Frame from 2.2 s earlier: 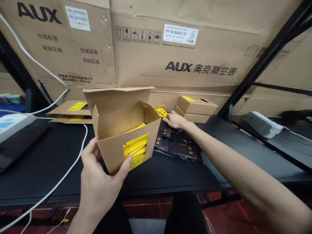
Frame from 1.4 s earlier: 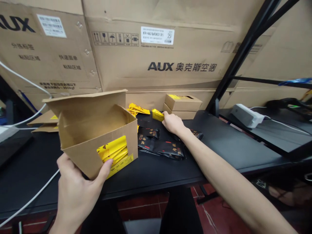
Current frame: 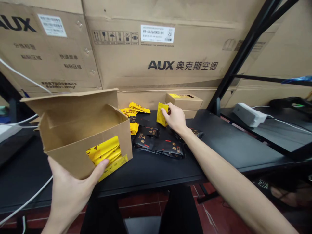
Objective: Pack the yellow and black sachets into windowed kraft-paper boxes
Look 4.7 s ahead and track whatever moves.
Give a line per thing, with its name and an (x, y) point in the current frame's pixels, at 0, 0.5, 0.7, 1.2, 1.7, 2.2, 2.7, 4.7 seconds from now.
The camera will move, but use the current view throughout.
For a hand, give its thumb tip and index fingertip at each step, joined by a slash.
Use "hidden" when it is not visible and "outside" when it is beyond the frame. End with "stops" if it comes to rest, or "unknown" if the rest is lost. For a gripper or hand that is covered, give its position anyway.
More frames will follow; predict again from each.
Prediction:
windowed kraft box with yellow label: (87, 142) (90, 140) (90, 140) (94, 137) (94, 138) (100, 140) (89, 130) (105, 140)
small stack of yellow sachets: (162, 114) (162, 115) (162, 114) (162, 115) (161, 109) (86, 91) hidden hidden
left hand: (105, 154)/(77, 139) (106, 154)/(79, 140) (106, 154)/(79, 141) (111, 155)/(82, 143) (111, 156)/(81, 146) (112, 156)/(83, 144) (113, 156)/(85, 140) (86, 136)/(64, 127)
right hand: (162, 109)/(163, 110) (162, 109)/(163, 111) (162, 109)/(164, 112) (162, 109)/(165, 113) (162, 104)/(163, 106) (81, 86)/(91, 95) (92, 148)/(94, 157) (116, 102)/(111, 102)

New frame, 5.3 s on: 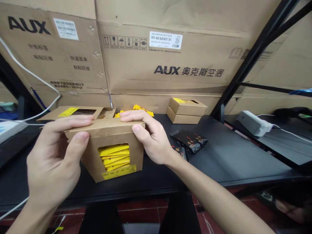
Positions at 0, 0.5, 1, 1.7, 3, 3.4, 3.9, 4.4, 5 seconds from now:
windowed kraft box with yellow label: (111, 148) (112, 148) (169, 95) (164, 105) (160, 115) (161, 116) (170, 116) stops
windowed kraft box with yellow label: (76, 113) (76, 113) (76, 113) (76, 113) (76, 113) (76, 113) (77, 115) (96, 100) (127, 112)
right hand: (128, 126)/(120, 123) (122, 145)/(121, 131) (177, 93)/(185, 97) (167, 102)/(175, 98) (163, 119)/(163, 114) (163, 121)/(164, 114) (162, 122)/(163, 113) (154, 113)/(153, 111) (145, 122)/(145, 119)

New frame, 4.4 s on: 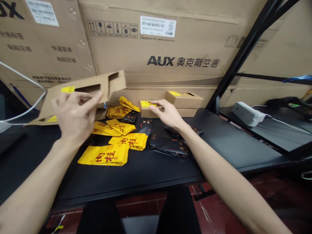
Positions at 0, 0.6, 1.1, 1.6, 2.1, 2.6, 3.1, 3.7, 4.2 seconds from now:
windowed kraft box with yellow label: (83, 93) (118, 106) (116, 108) (113, 107) (121, 101) (122, 100) (121, 98) (123, 96) (123, 96)
left hand: (97, 102)/(101, 94) (125, 118)/(134, 112) (127, 124)/(143, 119) (129, 124)/(138, 113) (128, 121)/(133, 115) (126, 120)/(131, 113) (125, 119)/(130, 113) (121, 116)/(130, 109) (120, 116)/(129, 110)
right hand: (149, 107)/(148, 104) (139, 116)/(139, 113) (151, 101)/(139, 109) (139, 111)/(139, 112) (145, 104)/(146, 107) stops

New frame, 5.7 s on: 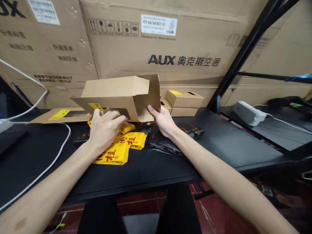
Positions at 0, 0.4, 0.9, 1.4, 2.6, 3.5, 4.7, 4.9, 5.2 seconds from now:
windowed kraft box with yellow label: (117, 99) (118, 99) (124, 97) (117, 97) (128, 95) (129, 95) (138, 107) stops
left hand: (124, 116)/(125, 122) (125, 116)/(125, 122) (130, 120)/(129, 109) (130, 119)/(132, 116) unknown
right hand: (145, 104)/(144, 106) (145, 104)/(144, 106) (147, 101)/(146, 109) (145, 102)/(144, 109) (151, 98)/(153, 106) (164, 94)/(174, 81) (144, 107)/(143, 110) (144, 108)/(143, 109) (145, 106)/(145, 109)

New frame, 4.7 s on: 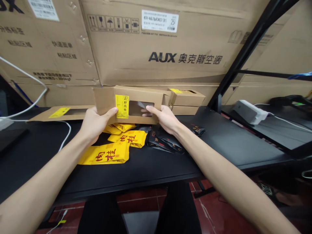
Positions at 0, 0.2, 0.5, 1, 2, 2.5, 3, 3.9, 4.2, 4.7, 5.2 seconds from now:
windowed kraft box with yellow label: (138, 105) (138, 107) (137, 107) (139, 108) (131, 93) (139, 94) (133, 94) (135, 105) stops
left hand: (119, 108)/(115, 105) (120, 109)/(115, 106) (117, 107)/(114, 104) (120, 113)/(121, 103) (112, 102)/(114, 93) (92, 88)/(98, 98) (119, 104)/(119, 98) (124, 112)/(123, 101) (121, 109)/(120, 99) (125, 118)/(125, 102) (125, 125)/(126, 103)
right hand: (144, 106)/(143, 109) (144, 106)/(144, 108) (145, 105)/(145, 107) (149, 98)/(155, 100) (150, 96)/(146, 98) (154, 94)/(150, 101) (155, 96)/(156, 97) (147, 112)/(148, 93) (136, 127)/(139, 105) (144, 121)/(142, 106) (144, 120)/(144, 106)

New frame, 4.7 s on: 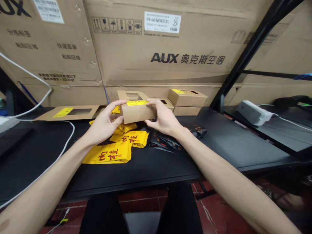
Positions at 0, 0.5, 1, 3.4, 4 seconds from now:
windowed kraft box with yellow label: (136, 107) (136, 106) (137, 105) hidden (90, 124)
yellow sachets with red characters: (107, 154) (107, 154) (107, 154) (138, 104) (148, 99)
left hand: (128, 118)/(127, 102) (127, 125)/(129, 103) (129, 122)/(127, 103) unknown
right hand: (146, 121)/(145, 106) (146, 120)/(147, 107) (143, 121)/(148, 101) (144, 115)/(142, 103) (149, 102)/(160, 88)

